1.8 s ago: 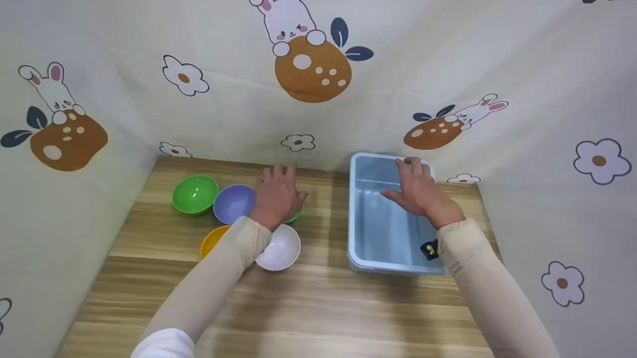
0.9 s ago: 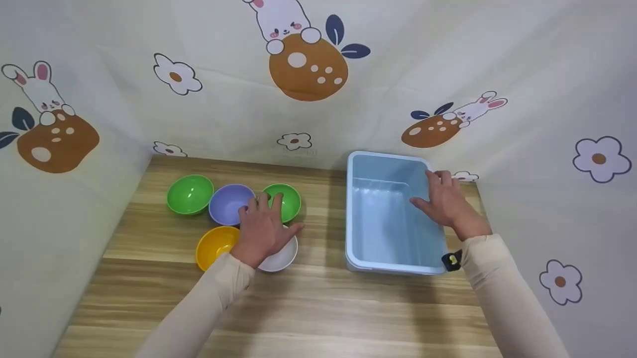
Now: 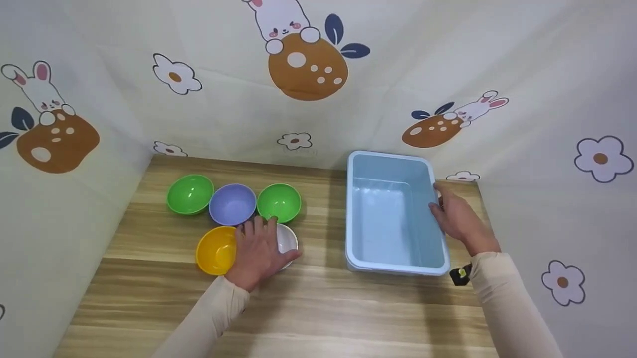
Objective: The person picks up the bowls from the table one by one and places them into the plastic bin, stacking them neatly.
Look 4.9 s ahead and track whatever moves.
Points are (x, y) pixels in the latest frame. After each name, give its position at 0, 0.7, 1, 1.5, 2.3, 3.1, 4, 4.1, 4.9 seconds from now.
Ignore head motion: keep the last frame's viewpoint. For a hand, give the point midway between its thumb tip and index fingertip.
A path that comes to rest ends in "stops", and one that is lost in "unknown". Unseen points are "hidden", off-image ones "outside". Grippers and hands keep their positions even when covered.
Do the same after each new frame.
small white bowl: (275, 247) (275, 246) (275, 245) (275, 241) (286, 203) (321, 183) (366, 185) (372, 186) (383, 186)
left hand: (284, 239) (282, 249) (283, 249) (282, 242) (292, 207) (327, 188) (372, 189) (376, 190) (389, 190)
right hand: (429, 196) (430, 200) (430, 200) (430, 201) (430, 202) (422, 203) stops

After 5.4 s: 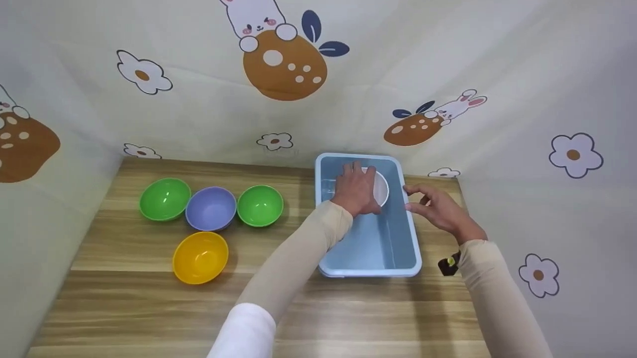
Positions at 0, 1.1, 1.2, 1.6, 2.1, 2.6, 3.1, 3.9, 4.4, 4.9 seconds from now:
left hand: (374, 193) (373, 200) (373, 200) (371, 205) (370, 203) (370, 203) (383, 194) (370, 172) (317, 161) (296, 176)

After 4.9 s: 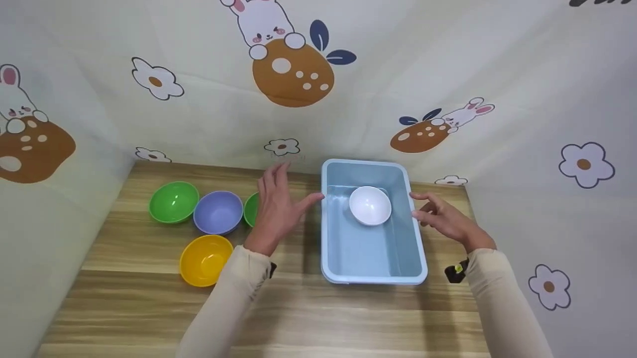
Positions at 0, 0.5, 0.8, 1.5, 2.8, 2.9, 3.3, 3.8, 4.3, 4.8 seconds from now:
small green bowl: (265, 211) (265, 211) (265, 211) (265, 211) (273, 209) stops
left hand: (302, 181) (288, 193) (280, 198) (277, 207) (282, 209) stops

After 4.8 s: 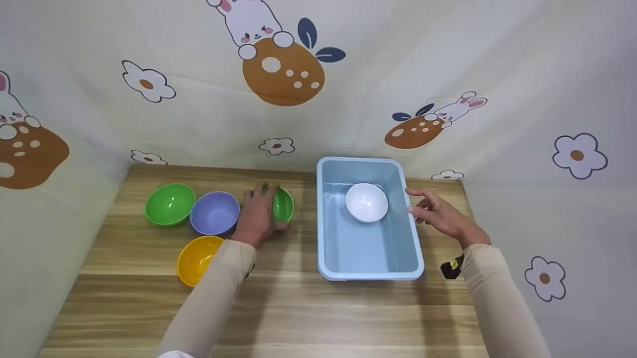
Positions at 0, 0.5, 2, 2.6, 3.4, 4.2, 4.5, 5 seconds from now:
small green bowl: (272, 206) (272, 200) (293, 184) (313, 177) (346, 173) (363, 177) (366, 183) (371, 185)
left hand: (280, 207) (282, 202) (304, 190) (324, 182) (357, 177) (373, 180) (376, 185) (381, 188)

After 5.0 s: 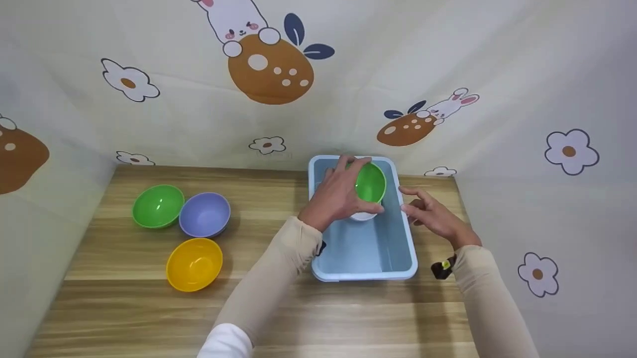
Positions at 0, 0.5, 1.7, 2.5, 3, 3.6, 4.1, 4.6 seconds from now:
small green bowl: (363, 184) (366, 185) (367, 192) (365, 194) (364, 195) stops
left hand: (374, 187) (375, 187) (376, 195) (375, 196) (374, 198) (372, 200) (367, 201) (367, 202)

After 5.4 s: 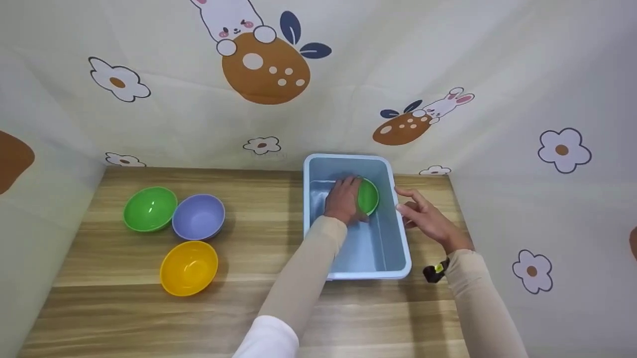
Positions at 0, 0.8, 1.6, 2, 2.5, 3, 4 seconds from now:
left hand: (362, 202) (364, 200) (386, 183) (382, 179) (375, 179) (348, 174) (274, 191)

